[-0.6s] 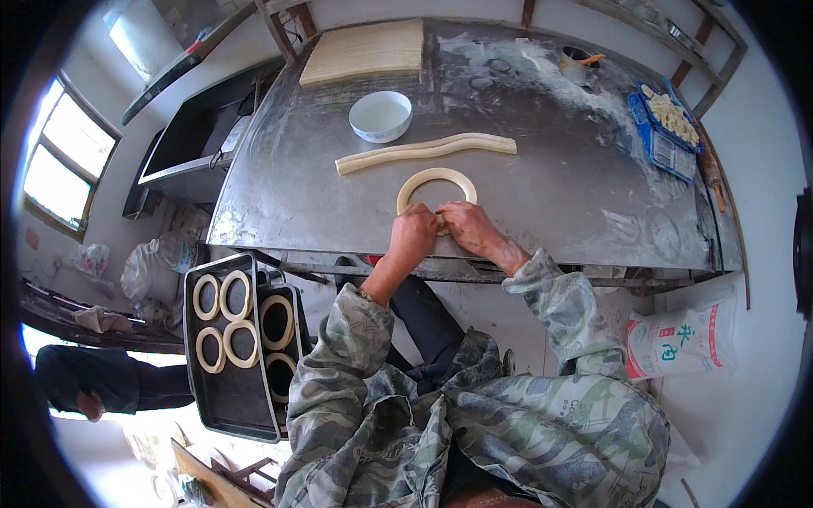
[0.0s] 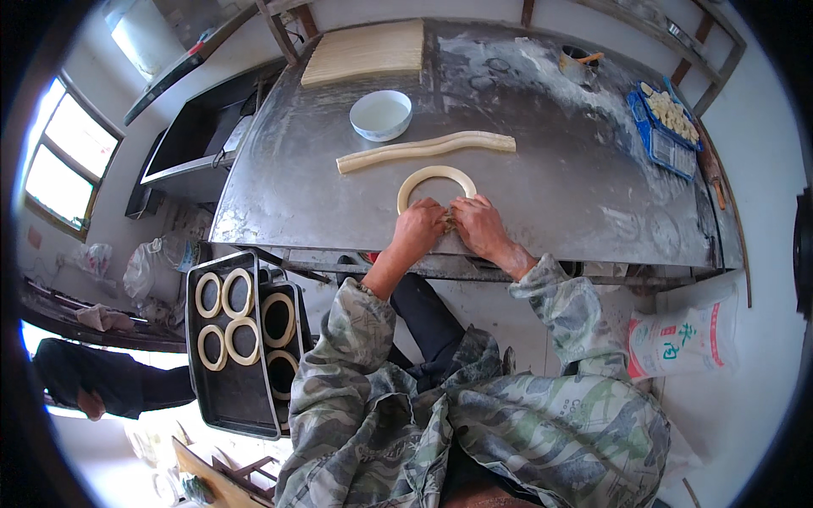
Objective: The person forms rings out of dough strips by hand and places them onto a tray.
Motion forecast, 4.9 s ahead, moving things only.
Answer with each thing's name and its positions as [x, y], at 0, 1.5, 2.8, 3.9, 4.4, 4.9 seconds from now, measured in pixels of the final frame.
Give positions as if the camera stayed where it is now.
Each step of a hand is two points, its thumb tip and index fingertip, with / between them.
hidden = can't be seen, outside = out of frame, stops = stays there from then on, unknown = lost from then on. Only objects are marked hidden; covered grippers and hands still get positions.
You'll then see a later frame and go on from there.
dough ring: [437, 198] [436, 198] [436, 202] [435, 219] stops
left hand: [444, 221]/[443, 216] [443, 225]/[446, 218] [409, 197]/[397, 192] [413, 197]/[415, 190] [421, 197]/[419, 192] [422, 197]/[421, 193]
right hand: [458, 220]/[456, 216] [456, 217]/[448, 199] [457, 181]/[462, 174] [437, 188]/[436, 179] [434, 188]/[429, 183] [437, 189]/[427, 180]

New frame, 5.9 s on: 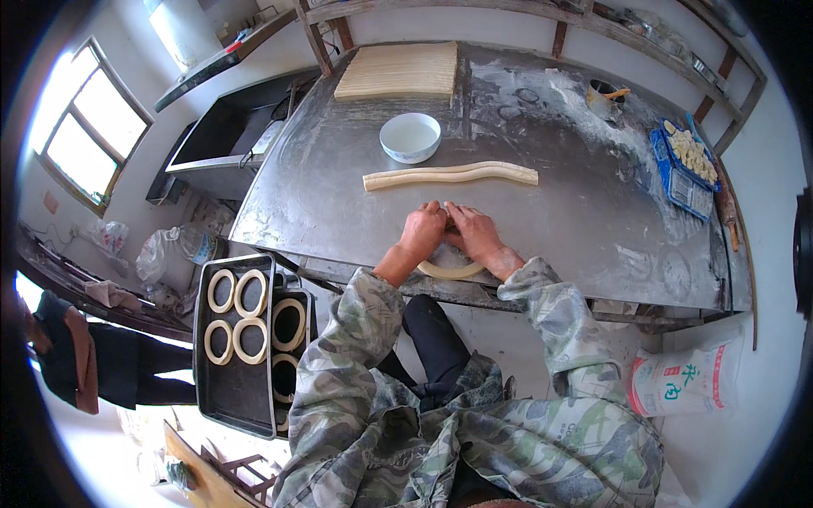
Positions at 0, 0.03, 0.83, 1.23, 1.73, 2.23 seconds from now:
right hand: [450, 233]/[449, 203] [448, 234]/[447, 203] [463, 225]/[449, 201] [460, 238]/[453, 214] [453, 239]/[446, 217] [465, 217]/[462, 203]

